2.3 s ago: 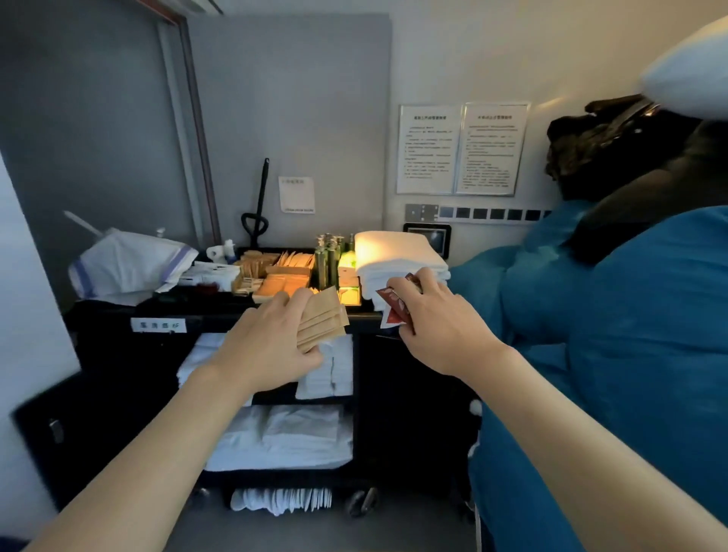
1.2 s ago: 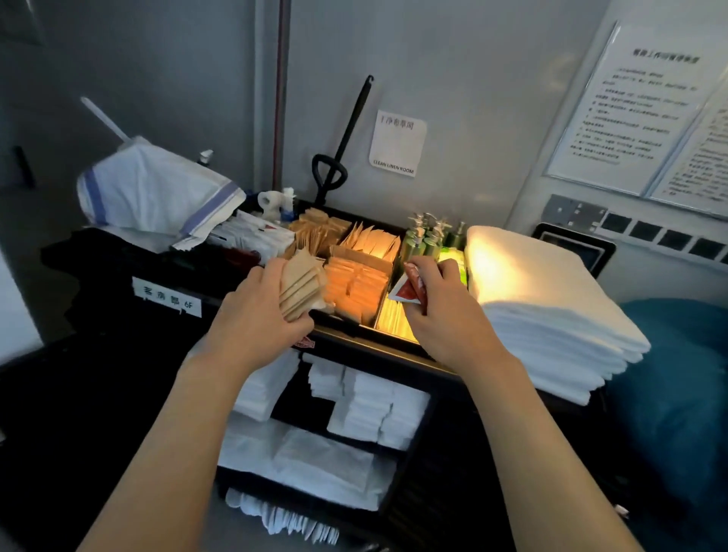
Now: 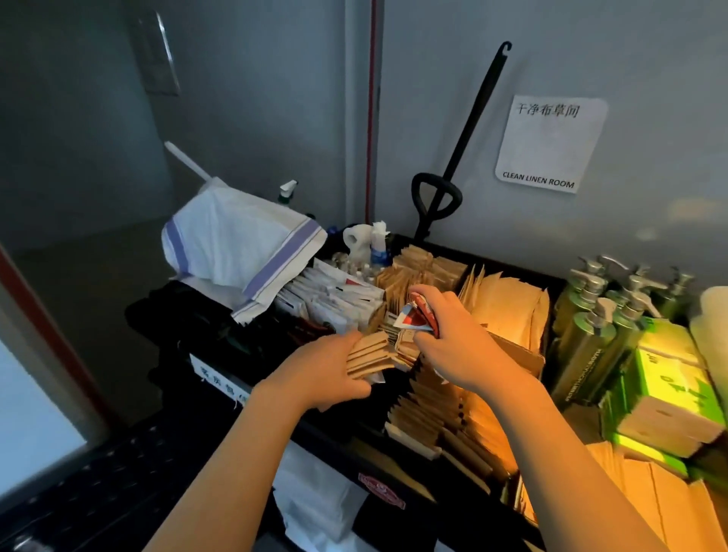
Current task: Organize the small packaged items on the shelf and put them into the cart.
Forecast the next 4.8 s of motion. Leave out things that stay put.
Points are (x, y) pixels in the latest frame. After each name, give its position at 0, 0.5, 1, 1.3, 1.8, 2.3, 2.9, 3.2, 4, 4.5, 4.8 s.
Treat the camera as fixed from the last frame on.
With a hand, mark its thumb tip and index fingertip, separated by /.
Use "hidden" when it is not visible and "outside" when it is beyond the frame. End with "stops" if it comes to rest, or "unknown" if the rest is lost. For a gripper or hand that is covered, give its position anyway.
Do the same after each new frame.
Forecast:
bunch of brown paper packets: (370, 354) (383, 404) (356, 393) (355, 392) (369, 395) stops
dark red sachet: (424, 313) (396, 334) (356, 351) (355, 350) (353, 338) (317, 304) (299, 322) (300, 327) hidden hidden hidden
dark red sachet: hidden hidden hidden hidden hidden hidden hidden hidden hidden (365, 358) (355, 335)
white sachet with red band: (407, 320) (372, 327) (337, 350) (334, 345) stops
left hand: (371, 385)/(369, 354) (367, 409)/(375, 388) (329, 381)/(345, 344) (333, 359)/(346, 329) (336, 341)/(350, 323) (307, 306)/(312, 294) (284, 324)/(292, 308) (290, 326)/(298, 321) (309, 327)/(318, 321) (353, 344)/(365, 337) (346, 330)/(355, 317)
right hand: (412, 330)/(408, 282) (381, 347)/(392, 323) (356, 368)/(352, 356) (349, 363)/(357, 343) (371, 337)/(364, 332) (326, 310)/(322, 301) (312, 327)/(307, 319) (302, 337)/(296, 329) (361, 343)/(359, 329) (381, 361)/(376, 355) (373, 333)/(368, 326)

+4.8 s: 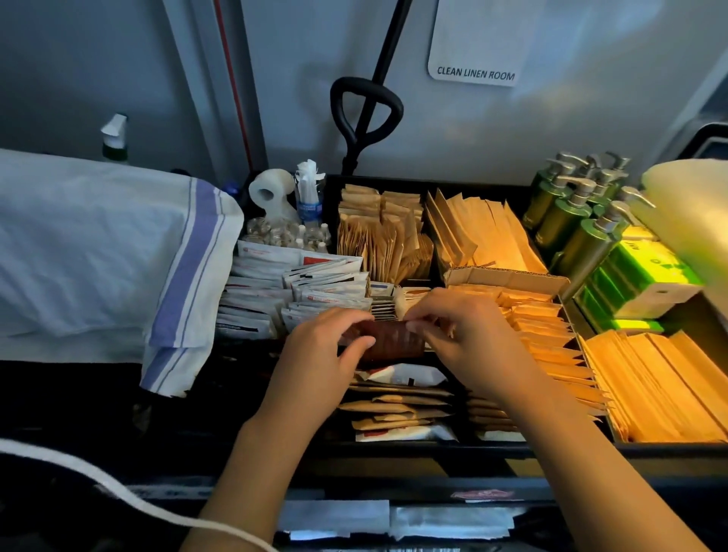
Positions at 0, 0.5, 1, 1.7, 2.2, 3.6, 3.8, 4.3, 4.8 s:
dark red sachet: (389, 339) (294, 344) (288, 361) (289, 373) hidden hidden hidden hidden hidden
dark red sachet: hidden hidden hidden hidden hidden (390, 338) (375, 334) (312, 334) (286, 360)
left hand: (369, 336)/(374, 314) (275, 338)/(273, 315) (263, 363)/(279, 354) (266, 364)/(279, 361) (338, 353)/(349, 341) (373, 341)/(378, 328) (348, 336)/(357, 326) (283, 342)/(286, 330) (259, 361)/(278, 349)
right hand: (414, 327)/(403, 321) (328, 347)/(325, 339) (306, 374)/(295, 360) (314, 377)/(302, 370) (410, 346)/(404, 328) (400, 327)/(409, 327) (391, 341)/(393, 314) (328, 346)/(321, 333) (303, 370)/(289, 358)

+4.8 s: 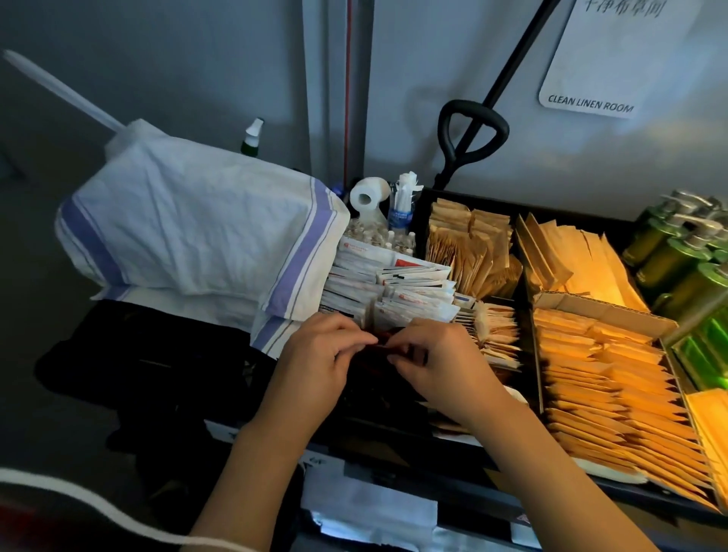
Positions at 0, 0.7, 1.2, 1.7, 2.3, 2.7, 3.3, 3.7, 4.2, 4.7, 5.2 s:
dark red sachet: hidden hidden hidden (473, 340) (382, 351) (381, 359) (376, 365) hidden hidden hidden hidden
white sachet with red band: (515, 396) (515, 396) (515, 396) (515, 396) (515, 396) (515, 396) (515, 396) (511, 392) (507, 388) (516, 354) (528, 294)
left hand: (356, 343)/(374, 335) (364, 348)/(373, 341) (433, 350)/(441, 336) (457, 348)/(467, 334) (353, 353)/(357, 339) (362, 357)/(369, 348) (360, 354)/(366, 355) (393, 353)/(401, 344) (471, 382)/(476, 359) (451, 353)/(469, 342) (435, 304)/(442, 281)
right hand: (393, 359)/(381, 346) (397, 366)/(386, 354) (488, 367)/(489, 335) (492, 348)/(484, 337) (406, 362)/(397, 360) (401, 367)/(394, 373) (385, 368)/(379, 370) (444, 376)/(441, 356) (493, 399)/(485, 373) (503, 371)/(498, 341) (508, 312)/(499, 303)

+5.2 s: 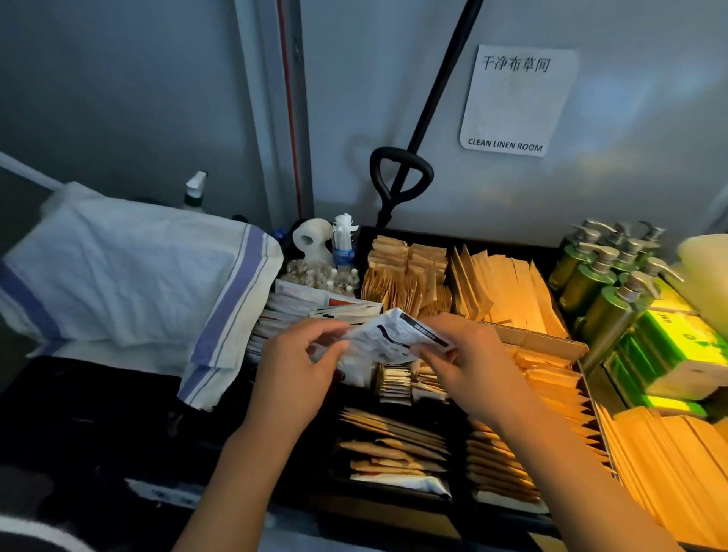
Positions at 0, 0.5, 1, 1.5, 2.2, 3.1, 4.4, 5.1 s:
dark red sachet: hidden (395, 309) (404, 334) (411, 345) (312, 370) (304, 389) hidden hidden
white sachet with red band: (392, 338) (389, 325) (388, 334) (402, 375) (403, 356) (394, 368) (424, 376) (432, 372)
left hand: (346, 345)/(351, 323) (357, 317)/(371, 306) (375, 351)/(376, 324) (391, 365)/(387, 327) (294, 364)/(305, 356) (284, 384)/(301, 380) (399, 386)/(401, 348) (413, 366)/(415, 351)
right hand: (415, 348)/(404, 340) (410, 347)/(396, 308) (426, 372)/(411, 341) (424, 358)/(409, 337) (324, 371)/(316, 363) (312, 394)/(309, 385) (437, 369)/(431, 353) (422, 366)/(421, 338)

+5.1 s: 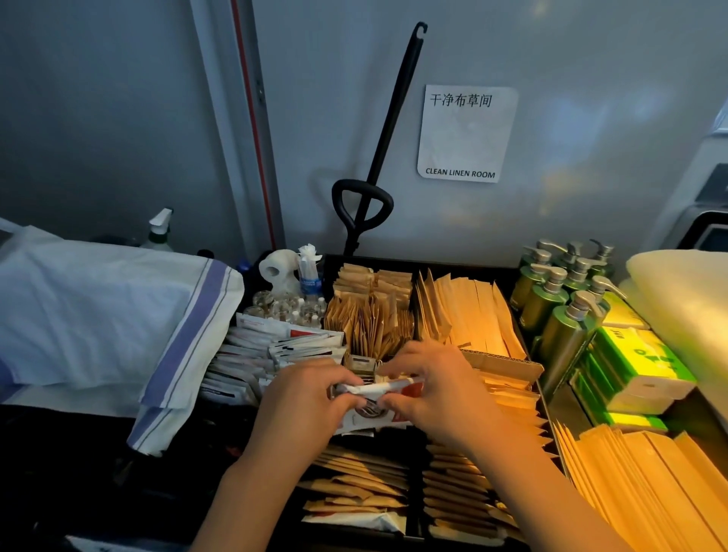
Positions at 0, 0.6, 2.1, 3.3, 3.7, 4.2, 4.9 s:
white sachet with red band: (374, 404) (335, 354) (300, 371) hidden hidden hidden hidden
white sachet with red band: (356, 521) (356, 521) (356, 521) (353, 520) (357, 514) (356, 432) (342, 367)
left hand: (365, 397)/(366, 382) (313, 352)/(316, 339) (278, 366)/(285, 358) (329, 520)/(333, 502) (331, 529)/(336, 508) (317, 420)/(318, 414) (300, 372)/(300, 347)
right hand: (373, 397)/(372, 368) (350, 350)/(353, 342) (318, 368)/(318, 363) (345, 525)/(346, 512) (352, 523)/(347, 520) (347, 461)/(348, 434) (353, 387)/(352, 369)

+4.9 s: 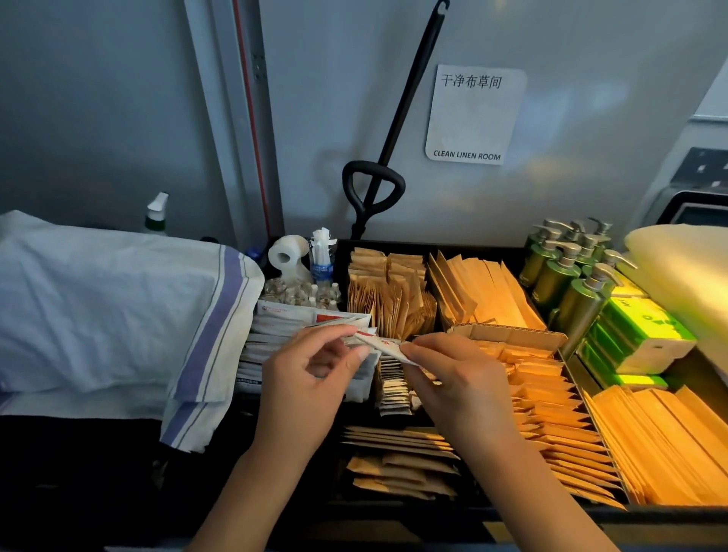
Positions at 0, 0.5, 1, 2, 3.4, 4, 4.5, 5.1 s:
white sachet with red band: (384, 347) (367, 334) (365, 326) (357, 331) (340, 358) (337, 355) (343, 351) (343, 362)
left hand: (362, 351)/(359, 326) (352, 346)/(353, 338) (339, 323)/(330, 295) (333, 329)/(334, 328) (323, 353)/(329, 342) (313, 350)/(320, 338) (319, 351)/(323, 326) (323, 358)/(341, 353)
right hand: (408, 364)/(405, 346) (364, 380)/(371, 348) (385, 325)/(388, 314) (381, 326)/(384, 328) (347, 360)/(360, 366) (359, 362)/(361, 362) (392, 360)/(384, 337) (359, 361)/(361, 375)

